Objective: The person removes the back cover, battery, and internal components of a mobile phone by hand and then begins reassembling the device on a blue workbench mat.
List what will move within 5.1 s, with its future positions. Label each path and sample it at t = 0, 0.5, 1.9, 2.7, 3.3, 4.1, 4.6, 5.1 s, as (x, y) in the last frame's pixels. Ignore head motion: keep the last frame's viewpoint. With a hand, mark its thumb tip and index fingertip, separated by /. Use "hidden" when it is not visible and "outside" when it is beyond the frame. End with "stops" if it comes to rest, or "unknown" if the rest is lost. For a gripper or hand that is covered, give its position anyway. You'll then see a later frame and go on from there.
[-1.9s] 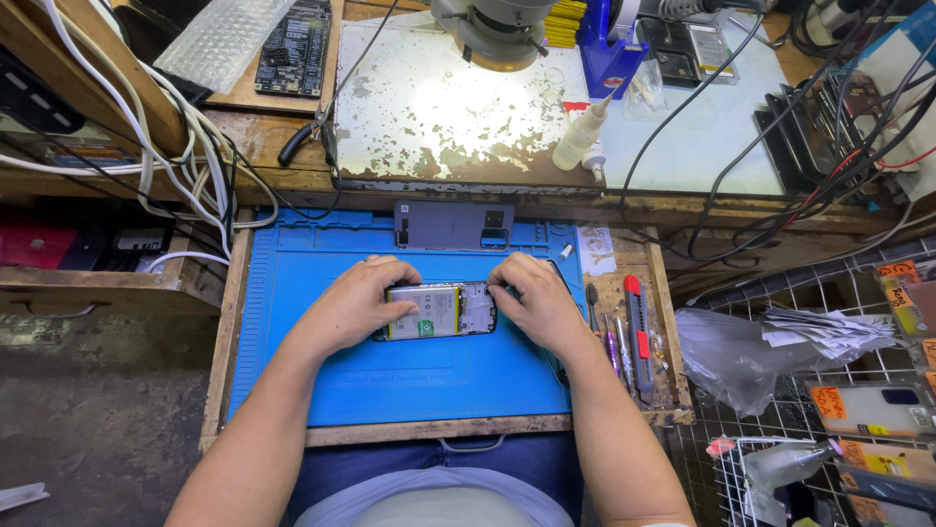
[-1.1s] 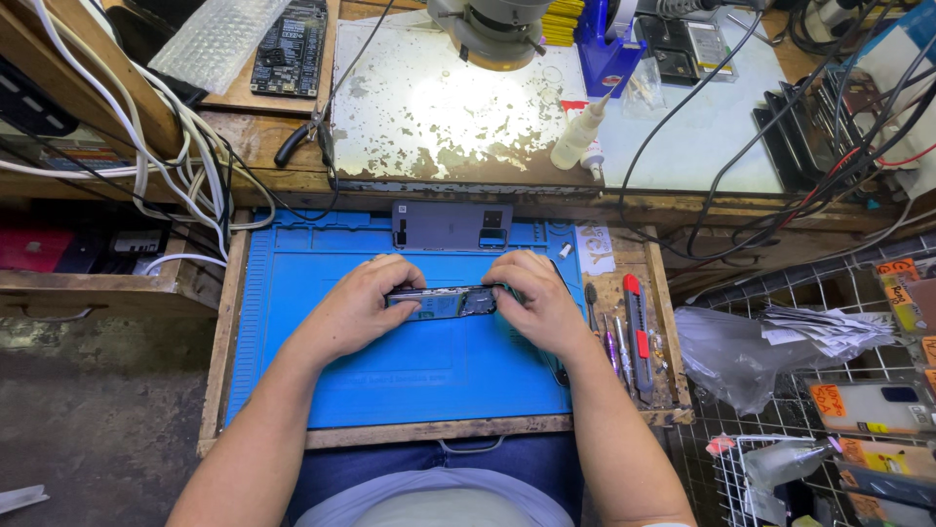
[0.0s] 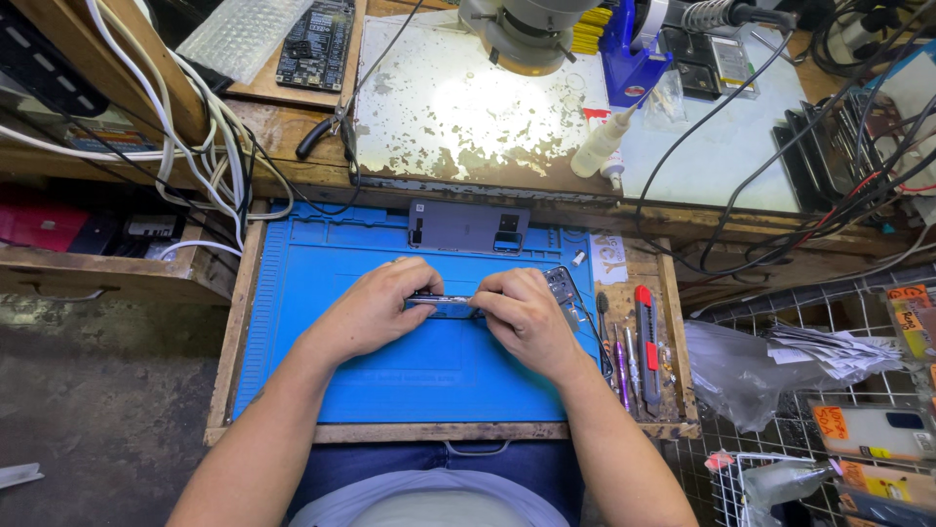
right hand: (486, 315)/(473, 302) (483, 315)/(469, 302) (474, 312)/(461, 298) (478, 314)/(464, 297) (478, 313)/(465, 300) (509, 302)/(511, 285) (511, 292)/(508, 281) (510, 283)/(510, 279)

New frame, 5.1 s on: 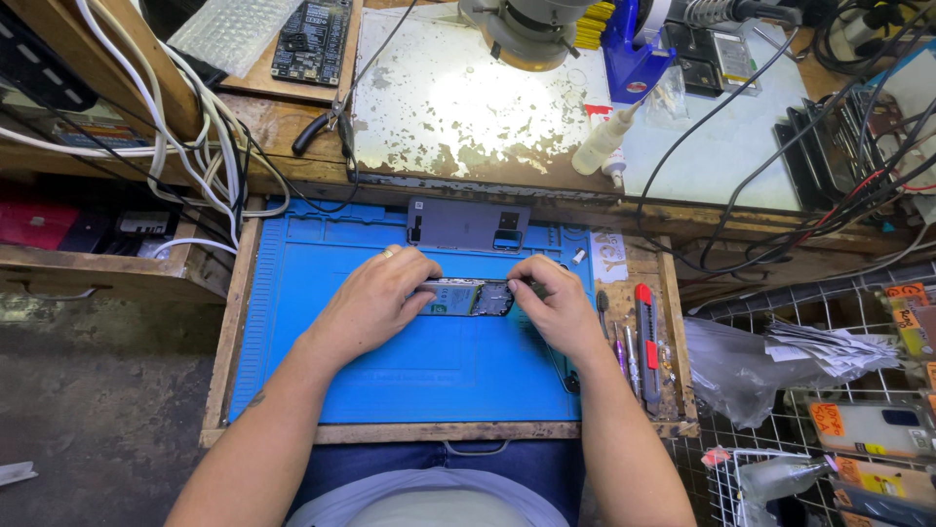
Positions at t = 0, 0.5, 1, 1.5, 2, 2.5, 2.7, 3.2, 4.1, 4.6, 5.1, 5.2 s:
left hand: (433, 301)/(434, 280) (432, 303)/(432, 277) (429, 304)/(426, 279) (439, 316)/(464, 297) (448, 328)/(469, 312) (432, 319)/(464, 303) (437, 324)/(469, 308) (446, 325)/(467, 311) (470, 330)/(465, 325) (439, 327)/(444, 285) (426, 343)/(443, 287) (425, 341)/(442, 287)
right hand: (513, 284)/(514, 279) (499, 295)/(498, 271) (487, 300)/(485, 275) (493, 298)/(491, 278) (501, 291)/(496, 277) (499, 314)/(479, 301) (496, 316)/(477, 303) (508, 303)/(489, 288) (511, 303)/(495, 287) (512, 301)/(502, 289) stops

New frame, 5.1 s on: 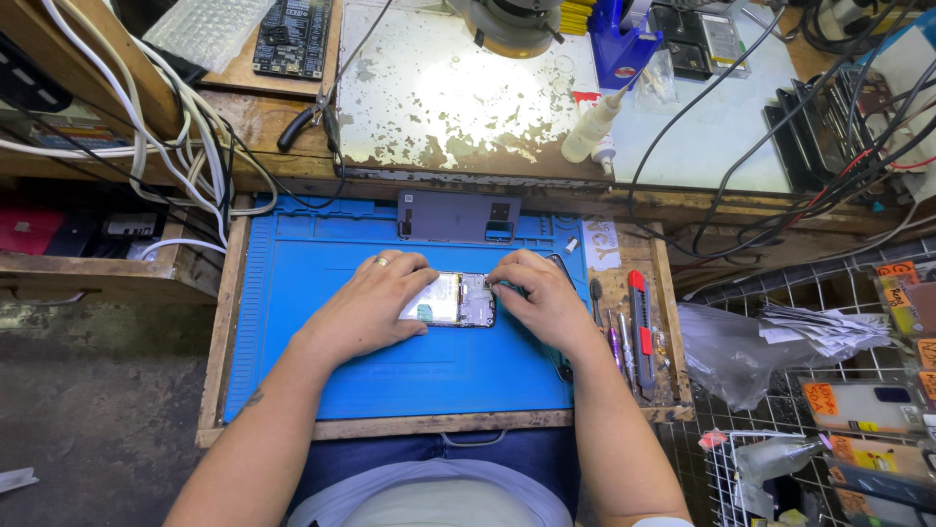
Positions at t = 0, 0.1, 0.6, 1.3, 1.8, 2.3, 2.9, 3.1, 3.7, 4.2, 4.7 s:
left hand: (420, 334)/(436, 277) (419, 331)/(434, 277) (421, 328)/(424, 303) (429, 306)/(427, 307) (432, 308)/(424, 307) (410, 323)/(420, 292) (403, 325)/(412, 293) (401, 324)/(411, 290) (413, 320)/(418, 303) (420, 317)/(417, 312) (422, 322)/(419, 309)
right hand: (497, 290)/(493, 280) (501, 287)/(496, 277) (499, 286)/(497, 275) (492, 291)/(491, 281) (496, 293)/(494, 283) (433, 315)/(432, 302) (425, 309)/(430, 305) (421, 303)/(431, 305) (426, 316)/(431, 310) (429, 321)/(432, 307) (434, 322)/(438, 314)

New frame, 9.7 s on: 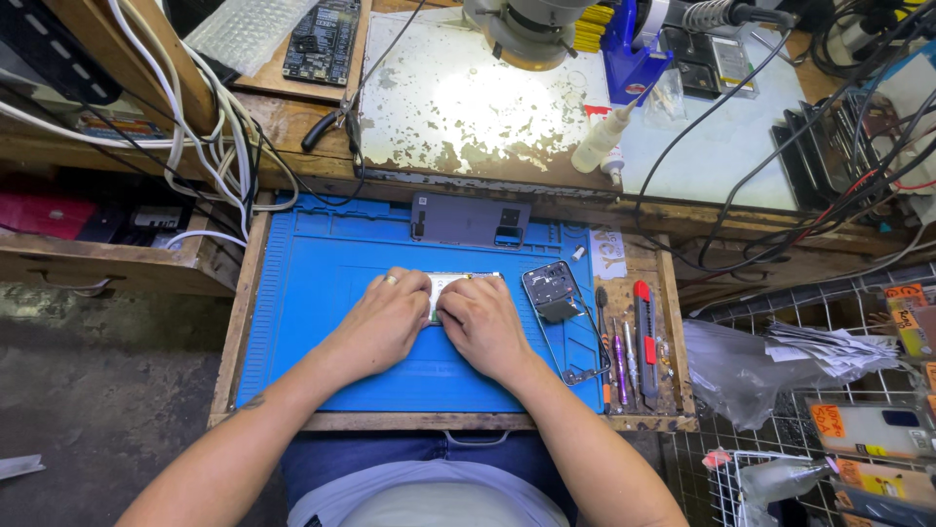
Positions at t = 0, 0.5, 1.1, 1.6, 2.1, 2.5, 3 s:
silver phone battery with yellow edges: (434, 297) (434, 297) (434, 295) (433, 295) (431, 296) (432, 280) (440, 259)
left hand: (425, 321)/(421, 313) (427, 339)/(418, 330) (429, 325)/(427, 286) (427, 328)/(426, 276) (422, 329)/(422, 273) (426, 332)/(418, 256) (427, 332)/(404, 234)
right hand: (440, 316)/(443, 312) (442, 320)/(444, 314) (441, 324)/(441, 312) (442, 321)/(440, 315) (438, 322)/(436, 318) (447, 280)/(449, 277) (448, 245)/(451, 234)

